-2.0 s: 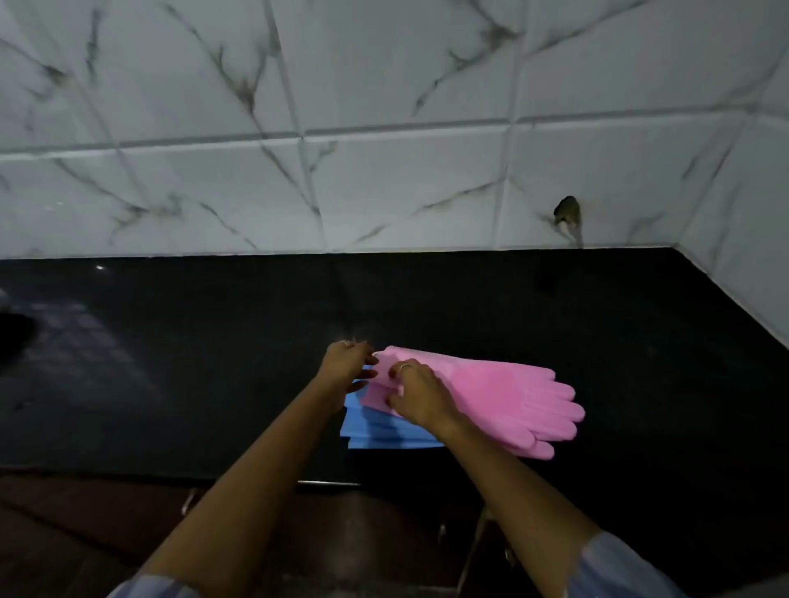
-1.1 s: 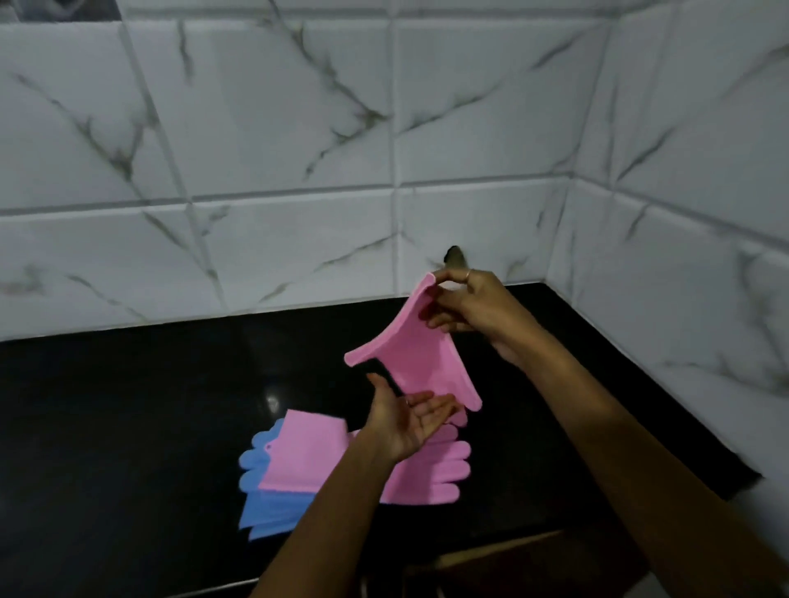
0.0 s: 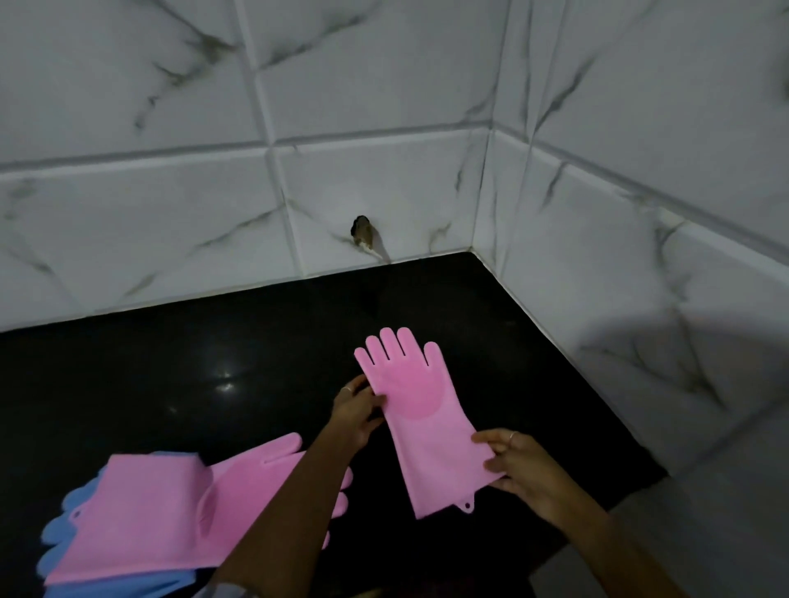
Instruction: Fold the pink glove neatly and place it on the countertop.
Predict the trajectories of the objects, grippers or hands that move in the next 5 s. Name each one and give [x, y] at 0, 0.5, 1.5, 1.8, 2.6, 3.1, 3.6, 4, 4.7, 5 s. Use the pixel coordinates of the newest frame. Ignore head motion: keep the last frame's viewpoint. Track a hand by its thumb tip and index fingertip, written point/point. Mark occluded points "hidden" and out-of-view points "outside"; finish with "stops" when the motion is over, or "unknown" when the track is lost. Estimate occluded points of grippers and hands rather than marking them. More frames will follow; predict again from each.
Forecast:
pink silicone glove: [425, 425] [428, 437] [330, 538] [330, 538] [330, 538] [330, 538] hidden hidden hidden hidden
pink silicone glove: [197, 515] [197, 515] [210, 522] [203, 530] [170, 450] [327, 478] [420, 408] [429, 418] stops
left hand: [385, 396]/[376, 376] [363, 399]/[348, 381] [14, 530]/[24, 519] outside/[10, 539] [163, 439]/[233, 431] unknown
right hand: [486, 469]/[469, 443] [487, 469]/[488, 454] [95, 583]/[100, 535] [101, 562]/[108, 549] [183, 387]/[155, 406] [407, 492]/[405, 455] [479, 455]/[475, 419] [485, 467]/[471, 435] [489, 456]/[472, 431] [489, 457]/[473, 429]

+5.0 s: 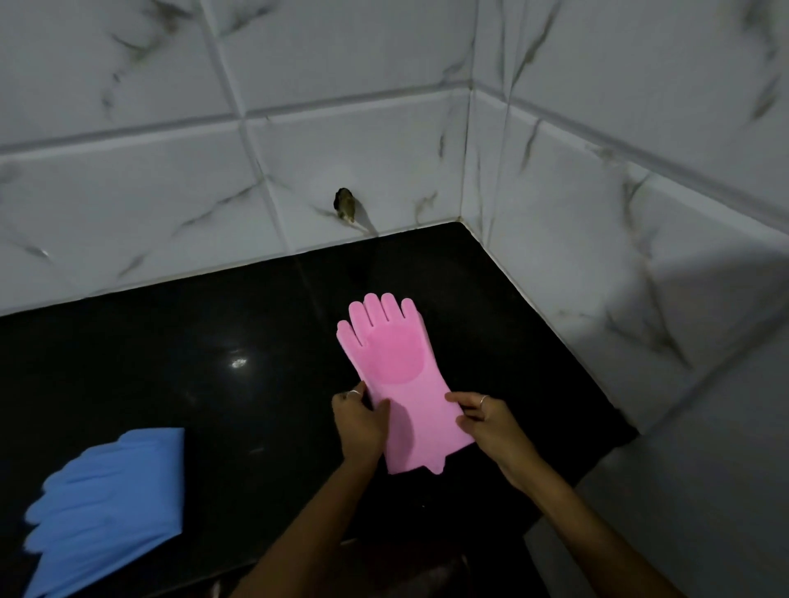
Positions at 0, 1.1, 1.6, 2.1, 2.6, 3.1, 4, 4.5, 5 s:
pink silicone glove: hidden hidden [405, 439] [386, 372] [397, 390] [398, 394] [423, 385] [469, 386] [456, 384]
pink silicone glove: [402, 385] [398, 398] [385, 398] [383, 374] [393, 393] [396, 396] [420, 386] [465, 387] [455, 386]
left hand: [386, 401]/[365, 386] [373, 415]/[359, 399] [352, 415]/[379, 440] [348, 386]/[361, 410] [364, 397]/[364, 411] [367, 395]/[336, 386] [389, 391]/[368, 381] [428, 394]/[403, 387] [170, 451]/[167, 437]
right hand: [459, 420]/[446, 394] [430, 457]/[414, 457] [404, 421]/[401, 426] [375, 323]/[370, 325] [380, 342]/[374, 341] [396, 339]/[403, 318] [447, 380]/[463, 353] [495, 383]/[510, 355] [249, 434]/[253, 393]

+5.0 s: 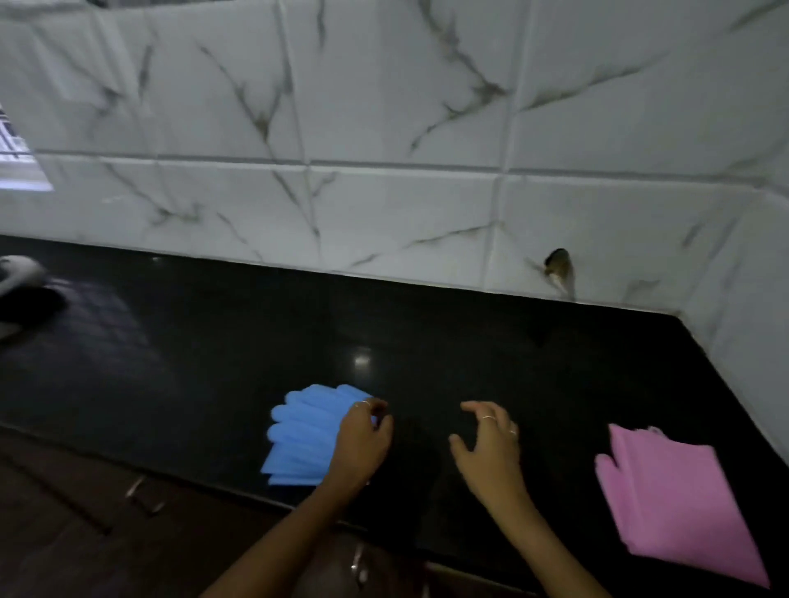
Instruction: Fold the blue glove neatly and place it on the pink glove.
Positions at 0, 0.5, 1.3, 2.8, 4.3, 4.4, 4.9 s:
blue silicone glove: [313, 432] [322, 426] [297, 414] [450, 430] [232, 477] stops
blue silicone glove: [296, 478] [296, 478] [296, 478] [296, 478] [310, 419] [309, 419] [293, 430]
left hand: [389, 416]/[385, 404] [245, 425]/[251, 412] [253, 416]/[260, 407] [446, 400]/[442, 386] [247, 418]/[250, 405] [243, 421]/[247, 408] [260, 431]/[259, 417]
right hand: [452, 434]/[462, 401] [306, 438]/[326, 404] [344, 377]/[337, 376] [487, 394]/[487, 380] [292, 445]/[304, 416] [286, 455]/[298, 428] [338, 364]/[336, 369]

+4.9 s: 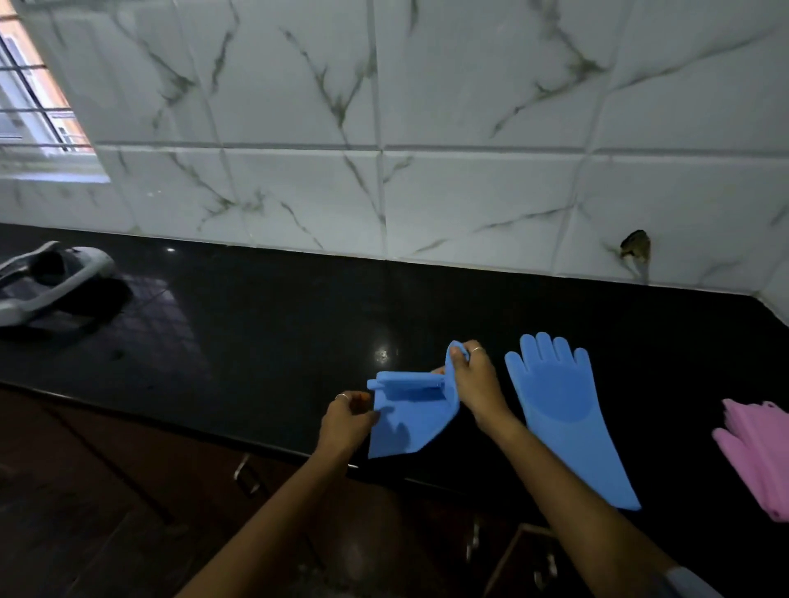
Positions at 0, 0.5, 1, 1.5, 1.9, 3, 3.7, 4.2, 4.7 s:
blue silicone glove: [567, 417] [567, 417] [567, 417] [567, 417] hidden hidden hidden hidden [712, 447]
blue silicone glove: [415, 407] [508, 422] [594, 427] [570, 440] [566, 427] [567, 419] [580, 403] [585, 425] [586, 433]
left hand: [381, 409]/[374, 396] [471, 370]/[464, 359] [588, 321]/[570, 332] [537, 380]/[528, 374] [530, 355]/[523, 348] [544, 431]/[527, 422] [570, 430]/[533, 418] [531, 390]/[539, 410] [529, 411]/[529, 417]
right hand: [456, 342]/[451, 348] [532, 331]/[521, 340] [640, 347]/[615, 352] [590, 401]/[582, 392] [588, 373]/[583, 365] [605, 437]/[608, 430] [594, 488]/[593, 444] [618, 463]/[604, 460] [588, 389]/[590, 389]

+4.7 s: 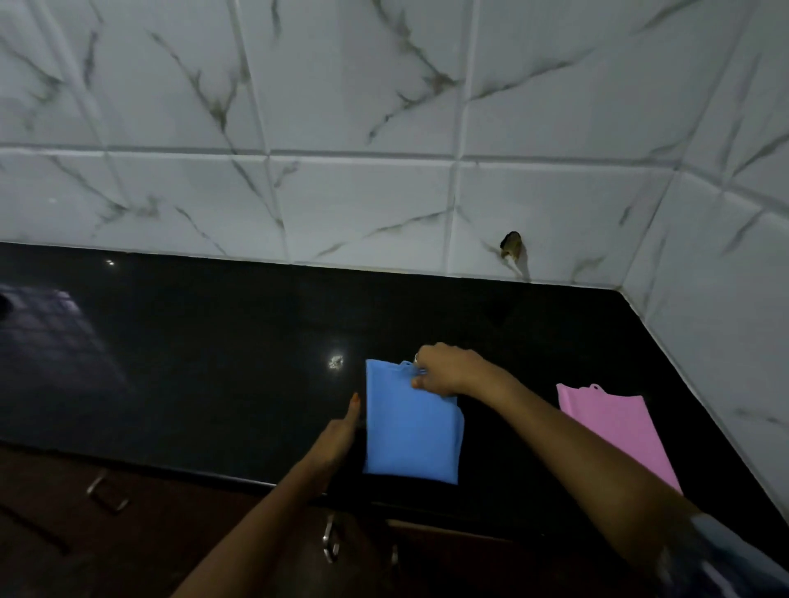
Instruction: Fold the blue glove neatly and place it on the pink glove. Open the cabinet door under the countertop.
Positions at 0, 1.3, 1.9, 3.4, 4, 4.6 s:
pink silicone glove: [623, 428] [623, 428] [623, 428] [613, 498] [469, 459] [379, 454]
blue silicone glove: [412, 422] [414, 428] [518, 415] [609, 437] [477, 400] [382, 400]
blue silicone glove: [412, 422] [410, 428] [514, 414] [606, 435] [473, 399] [379, 400]
left hand: [369, 404]/[377, 410] [395, 415]/[368, 420] [515, 406]/[501, 401] [601, 426]/[555, 418] [471, 396]/[455, 398] [370, 389]/[347, 398]
right hand: [414, 380]/[421, 380] [442, 402]/[448, 419] [535, 397]/[535, 394] [624, 412]/[638, 432] [489, 386]/[488, 387] [395, 385]/[415, 385]

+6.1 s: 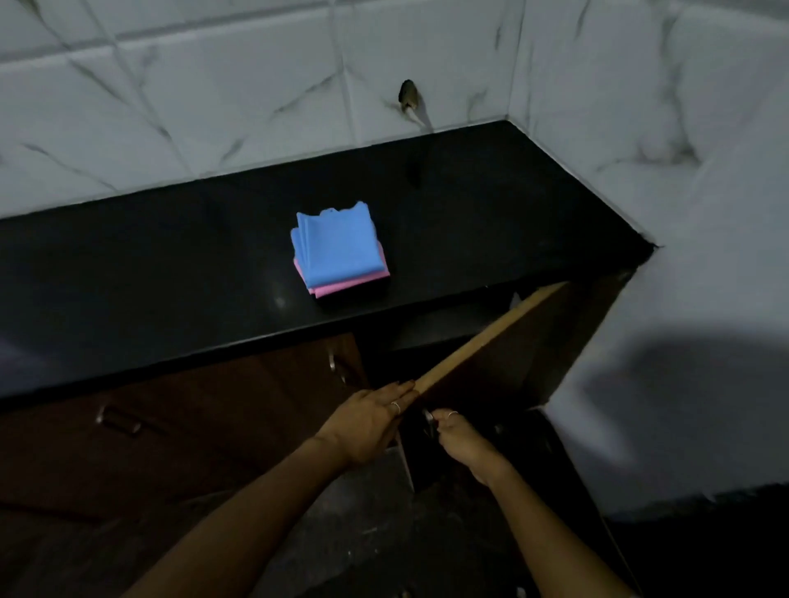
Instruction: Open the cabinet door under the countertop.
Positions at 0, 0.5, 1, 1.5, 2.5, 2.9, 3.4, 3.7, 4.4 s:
brown cabinet door with white inner side: [487, 370] [545, 409] [574, 408] [576, 400] [576, 400] [576, 400] [576, 400] [576, 400] hidden
brown cabinet door with white inner side: [253, 413] [253, 413] [253, 413] [253, 413] [264, 408] [268, 416] [241, 466] [203, 490] [180, 512]
left hand: [407, 420]/[427, 385] [602, 515]/[631, 488] [682, 516]/[748, 474] [537, 492]/[534, 426] [325, 386]/[325, 340] [327, 403]/[321, 357] [278, 521]/[263, 485] outside/[159, 582] outside
right hand: [440, 435]/[422, 433] [628, 533]/[609, 489] [745, 567]/[720, 513] [587, 533]/[567, 515] [359, 367]/[363, 339] [369, 405]/[367, 371] [335, 571]/[298, 530] outside outside

